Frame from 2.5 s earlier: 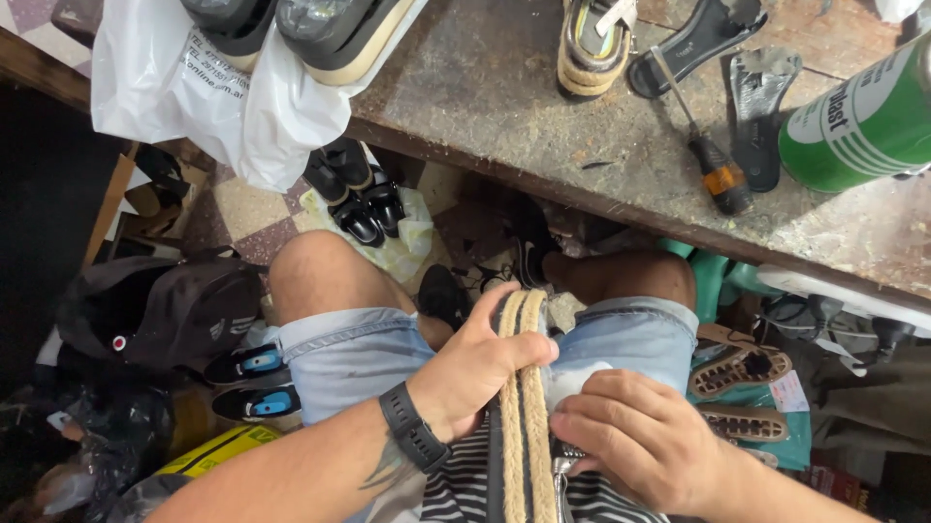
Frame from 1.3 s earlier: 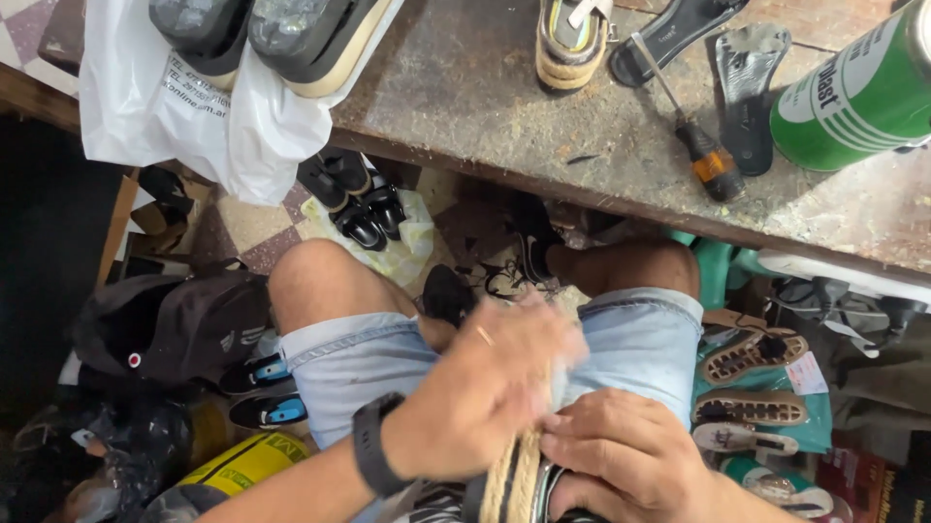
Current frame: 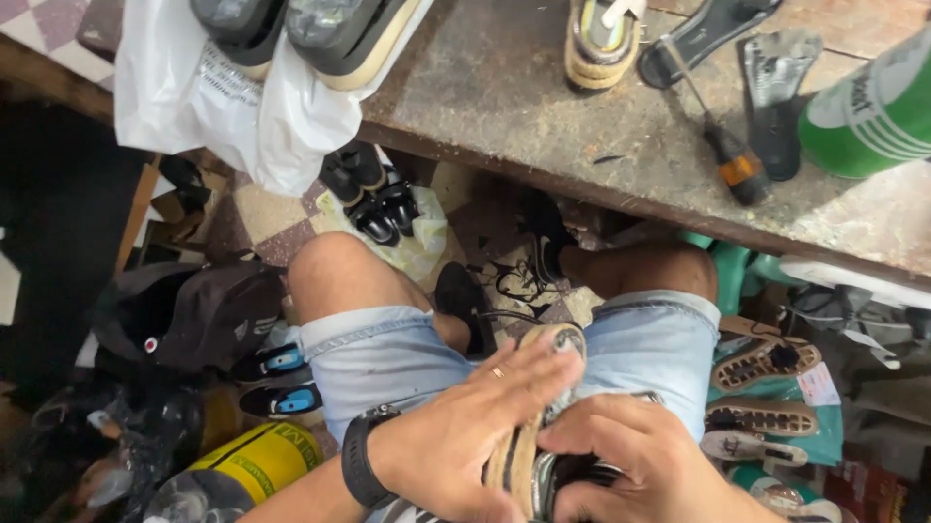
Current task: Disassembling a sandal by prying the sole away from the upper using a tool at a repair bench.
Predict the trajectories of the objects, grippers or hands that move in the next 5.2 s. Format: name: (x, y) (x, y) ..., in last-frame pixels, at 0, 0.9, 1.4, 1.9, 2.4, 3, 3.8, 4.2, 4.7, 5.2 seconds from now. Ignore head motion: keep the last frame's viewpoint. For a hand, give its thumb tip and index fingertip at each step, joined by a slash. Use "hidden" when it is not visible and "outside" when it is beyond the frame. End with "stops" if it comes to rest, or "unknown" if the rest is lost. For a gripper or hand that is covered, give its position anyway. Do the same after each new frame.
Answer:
jute-wrapped platform sandal sole: (524, 436) (531, 443) (534, 430) (547, 440) (529, 356) (553, 349) (560, 357) (566, 364) (606, 351) (600, 349)
silver strappy sandal upper with insole: (575, 468) (590, 448) (599, 438) (605, 437) (600, 363) (601, 399) (614, 423) (631, 429) (660, 424) (645, 423)
left hand: (514, 518)/(575, 364) outside/(550, 449) (555, 498)/(568, 352) outside/(566, 439) (572, 412)/(564, 287) (569, 291)/(515, 199) (610, 338)/(538, 204) (616, 331)/(561, 212) (632, 394)/(634, 181) (618, 455)/(583, 231)
right hand: (546, 500)/(551, 438) (578, 496)/(589, 494) (572, 478)/(573, 406) (587, 522)/(591, 495) (595, 440)/(583, 306) (590, 361)/(573, 246) (563, 379)/(554, 294) (595, 388)/(554, 334) (629, 395)/(584, 334) (617, 390)/(578, 337)

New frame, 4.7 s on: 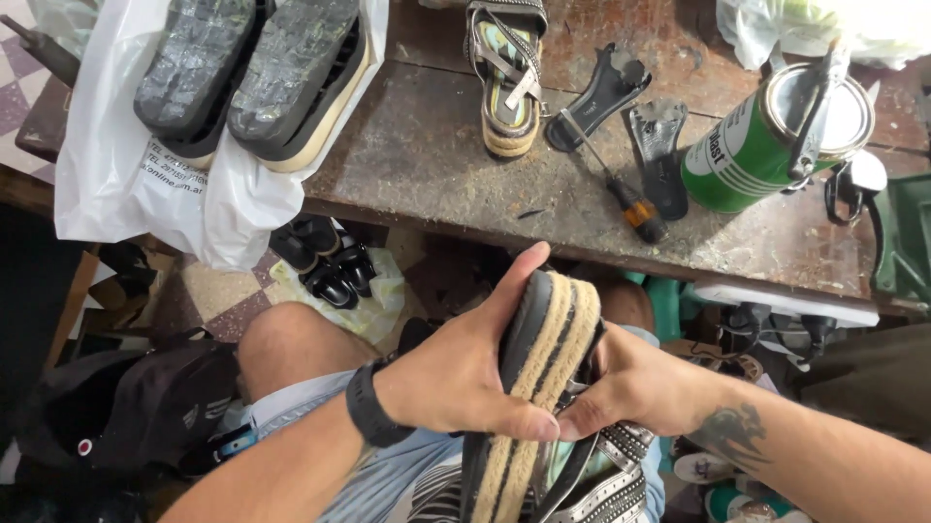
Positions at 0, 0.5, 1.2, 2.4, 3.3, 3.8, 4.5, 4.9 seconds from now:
jute-wrapped platform sandal sole: (529, 395) (529, 395) (533, 413) (556, 389) (397, 167) stops
silver strappy sandal upper with insole: (589, 458) (580, 459) (573, 484) (587, 447) (642, 302) (530, 299) (526, 262) (543, 273)
left hand: (549, 432)/(535, 242) (550, 494)/(506, 286) (513, 487)/(566, 306) (521, 383)/(579, 404) (455, 295)/(470, 284) (480, 324)/(529, 276) (502, 266)/(528, 252) (517, 280)/(539, 267)
right hand: (557, 434)/(516, 381) (548, 431)/(515, 384) (566, 457)/(527, 415) (614, 495)/(599, 474) (639, 350)/(692, 289) (541, 386)/(551, 362) (585, 356)/(595, 315) (569, 306)/(597, 270)

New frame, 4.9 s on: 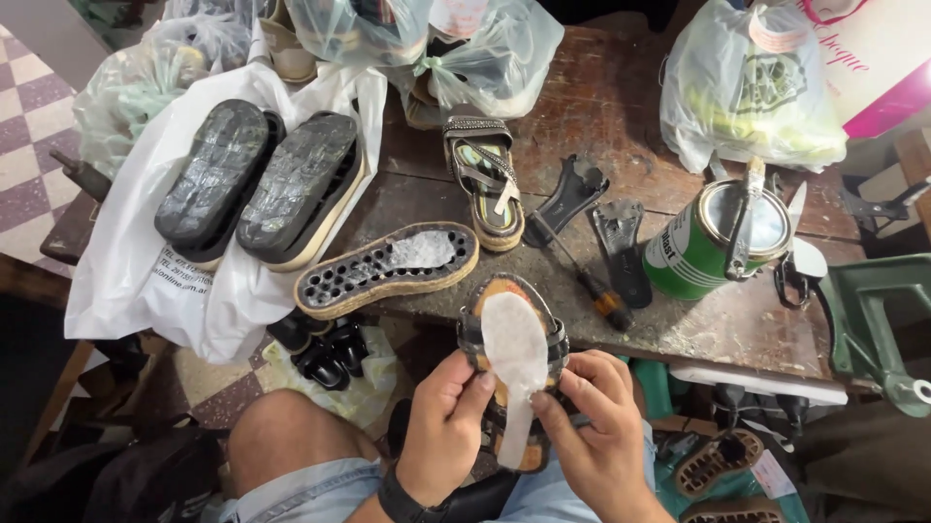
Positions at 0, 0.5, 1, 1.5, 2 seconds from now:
jute-wrapped platform sandal sole: (387, 270) (387, 270) (387, 270) (390, 270) (408, 173)
silver strappy sandal upper with insole: (515, 366) (475, 372) (476, 397) (619, 326) (457, 249)
left hand: (492, 373)/(512, 360) (497, 367)/(415, 296) (427, 352)/(421, 309) (372, 330)/(351, 270) (381, 247)/(362, 216)
right hand: (542, 397)/(561, 366) (481, 428)/(489, 409) (525, 473)/(535, 411) (605, 406)/(618, 358) (458, 330)/(486, 280)

